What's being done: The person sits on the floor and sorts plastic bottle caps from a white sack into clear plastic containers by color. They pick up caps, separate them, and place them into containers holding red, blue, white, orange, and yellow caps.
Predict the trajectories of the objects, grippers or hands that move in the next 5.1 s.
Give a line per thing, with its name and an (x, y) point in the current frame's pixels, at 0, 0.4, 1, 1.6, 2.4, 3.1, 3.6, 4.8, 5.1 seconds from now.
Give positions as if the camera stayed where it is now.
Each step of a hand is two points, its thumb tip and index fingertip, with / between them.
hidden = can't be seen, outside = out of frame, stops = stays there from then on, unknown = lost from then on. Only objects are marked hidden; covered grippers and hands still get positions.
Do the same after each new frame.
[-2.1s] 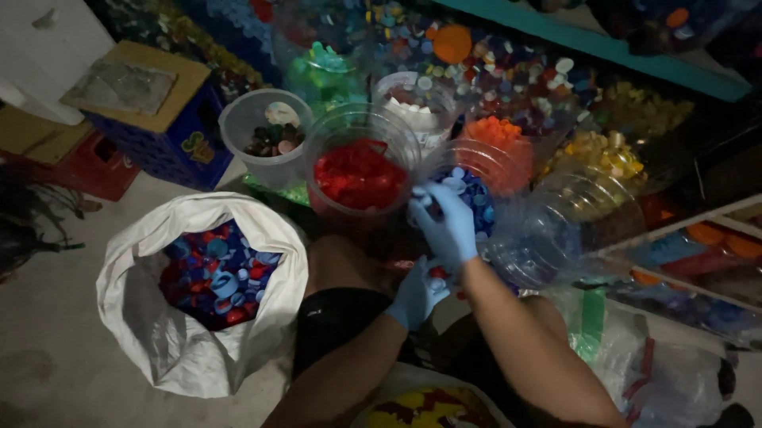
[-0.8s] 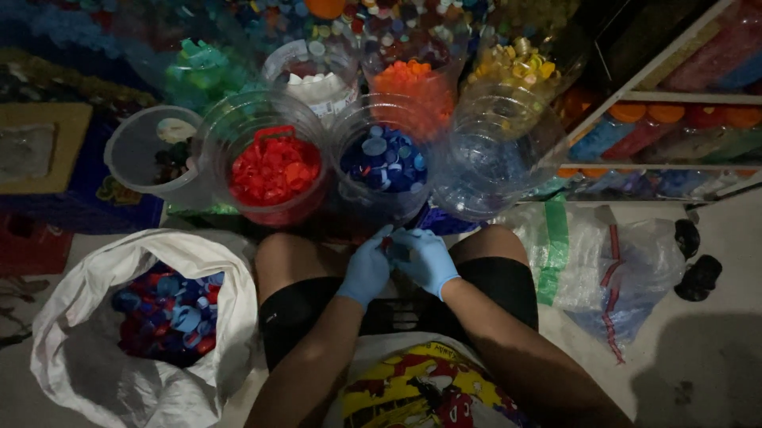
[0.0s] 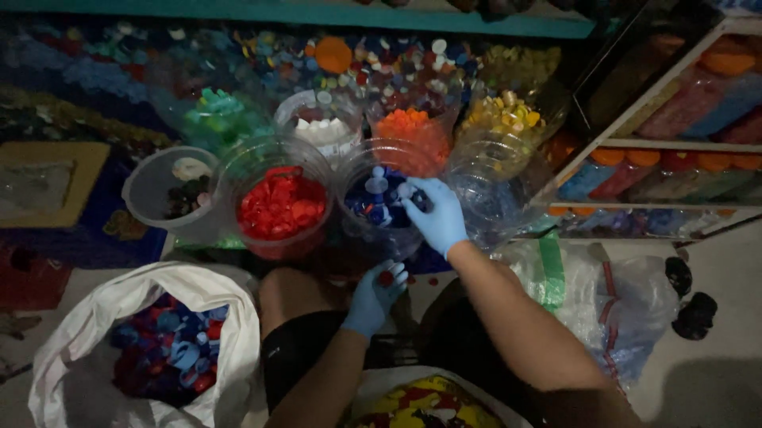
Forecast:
red bottle cap: (386, 278) (386, 278) (388, 289) (362, 266) (315, 224) hidden hidden hidden hidden
left hand: (382, 264)/(390, 261) (383, 265)/(391, 262) (389, 274)/(393, 267) (403, 280)/(408, 267) (397, 277)/(404, 276) (401, 274)/(406, 276) (372, 276)/(374, 263) (180, 387)/(182, 380) (245, 377)/(249, 372)
right hand: (404, 204)/(409, 183) (400, 185)/(411, 163) (402, 289)/(402, 279) (398, 295)/(401, 277) (314, 233)/(311, 215) (283, 212)/(284, 190) (409, 310)/(407, 303) (393, 308)/(393, 305) (395, 311)/(393, 309)

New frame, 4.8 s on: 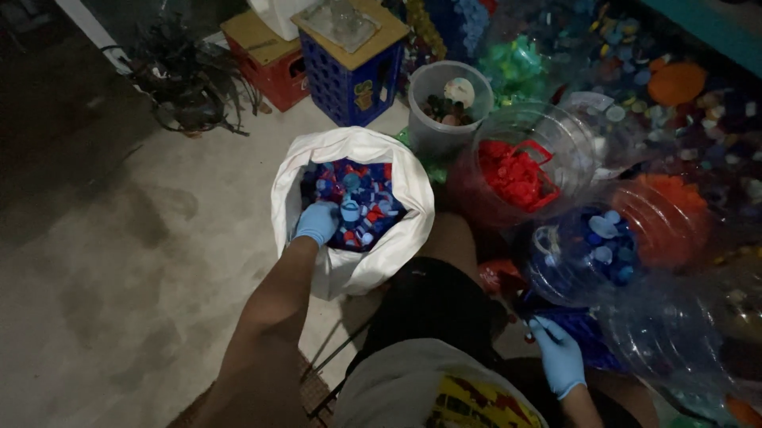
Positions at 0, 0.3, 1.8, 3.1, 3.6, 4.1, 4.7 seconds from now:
handful of red and blue bottle caps: hidden hidden hidden (358, 205) (360, 201) (497, 268) (548, 323)
left hand: (337, 219)/(339, 215) (367, 253)/(368, 251) (364, 207)/(360, 205) (347, 201)/(350, 196) (351, 195)/(354, 190) (501, 254)/(499, 255) (548, 311)/(552, 309)
right hand: (536, 326)/(532, 323) (534, 330)/(528, 325) (530, 329)/(524, 324) (535, 327)/(527, 323) (536, 327)/(527, 323) (537, 330)/(563, 311) (554, 334)/(572, 323)

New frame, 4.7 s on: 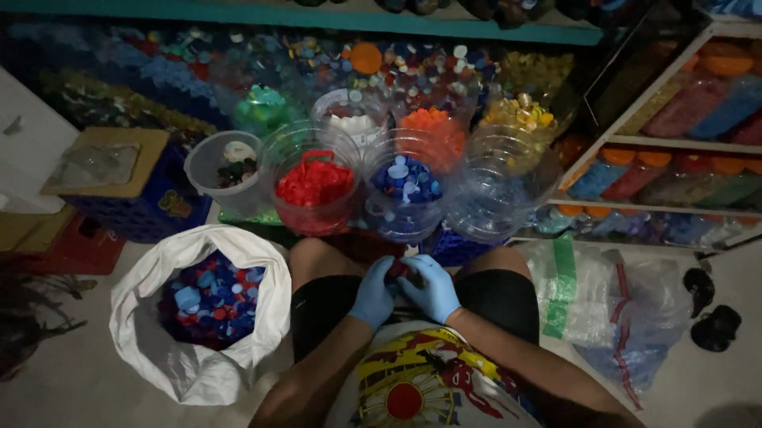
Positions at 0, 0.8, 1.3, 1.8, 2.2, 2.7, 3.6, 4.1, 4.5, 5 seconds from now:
red bottle cap: hidden (407, 257) (348, 185) (331, 167) hidden hidden hidden hidden hidden hidden
left hand: (394, 263)/(399, 259) (390, 265)/(391, 261) (396, 265)/(395, 255) (400, 285)/(398, 267) (401, 278)/(400, 264) (392, 264)/(396, 262) (406, 267)/(408, 267) (395, 258)/(400, 260) (400, 269)/(403, 258) (405, 265)/(408, 261)
right hand: (400, 277)/(401, 260) (405, 265)/(408, 247) (336, 190)/(341, 170) (317, 168)/(319, 146) (321, 180)/(326, 160) (417, 268)/(417, 253) (408, 272)/(410, 262) (419, 265)/(416, 252) (406, 269)/(406, 254) (412, 264)/(410, 255)

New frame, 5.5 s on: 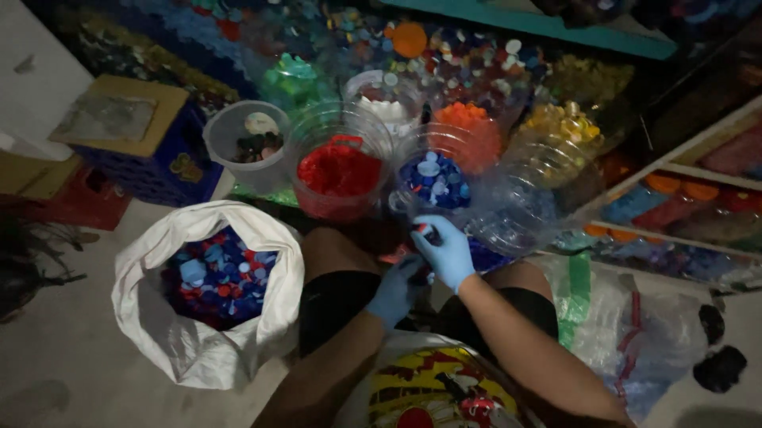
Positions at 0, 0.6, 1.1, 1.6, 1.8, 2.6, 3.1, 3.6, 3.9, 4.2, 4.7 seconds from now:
red bottle cap: (424, 229) (346, 150) hidden hidden hidden hidden hidden hidden hidden hidden hidden
red bottle cap: hidden hidden hidden hidden hidden (437, 264) (422, 243) (356, 149) (353, 141) hidden hidden
left hand: (421, 258)/(425, 258) (426, 269)/(425, 264) (423, 269)/(424, 264) (420, 263)/(423, 261) (418, 260)/(426, 258) (420, 259)/(428, 261) (418, 259)/(425, 256) (431, 291)/(435, 283) (423, 263)/(424, 257) (419, 267)/(427, 261) (418, 261)/(423, 260)
right hand: (414, 237)/(415, 221) (341, 158)/(339, 136) (357, 136)/(366, 126) (422, 289)/(423, 269) (424, 284)/(427, 267) (433, 276)/(445, 270) (407, 242)/(415, 233) (345, 155)/(353, 144) (340, 148)/(351, 134) (351, 153)/(360, 138) (436, 267)/(441, 249)

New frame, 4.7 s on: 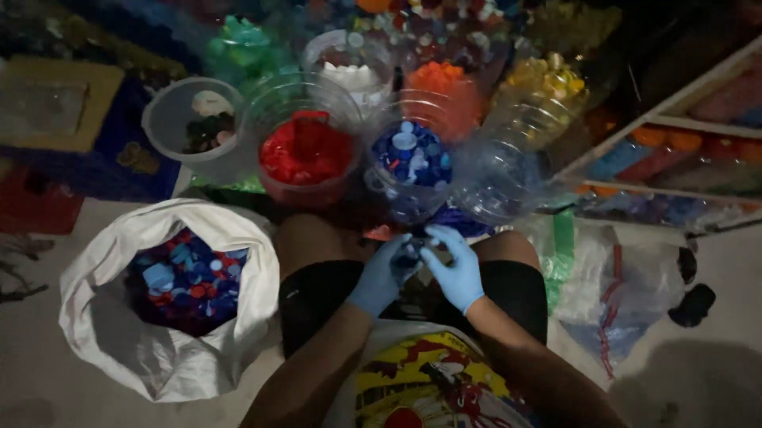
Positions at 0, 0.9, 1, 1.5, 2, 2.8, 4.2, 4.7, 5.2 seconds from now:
right hand: (421, 249)/(425, 229) (416, 260)/(416, 244) (420, 254)/(421, 238) (422, 143)/(429, 130) (428, 134)/(439, 116) (412, 272)/(413, 244) (427, 136)/(439, 111) (434, 213)/(439, 193) (408, 266)/(409, 244)

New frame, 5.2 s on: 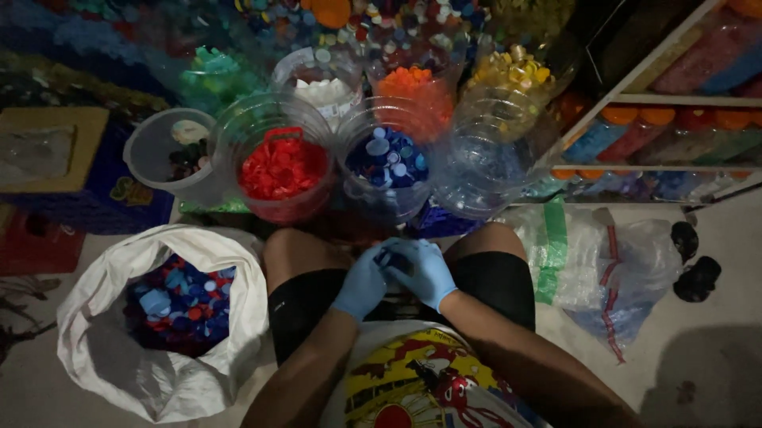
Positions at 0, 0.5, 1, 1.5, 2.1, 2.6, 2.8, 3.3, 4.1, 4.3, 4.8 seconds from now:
dark blue bottle cap: hidden hidden (403, 152) (401, 131) hidden hidden hidden hidden hidden hidden hidden
right hand: (389, 268)/(390, 247) (399, 256)/(399, 233) (394, 161)/(396, 135) (391, 140)/(396, 119) (409, 195)/(408, 179) (400, 276)/(399, 253) (396, 274)/(395, 253) (402, 177)/(405, 159) (406, 265)/(406, 245) (396, 276)/(397, 247) (400, 254)/(404, 249)

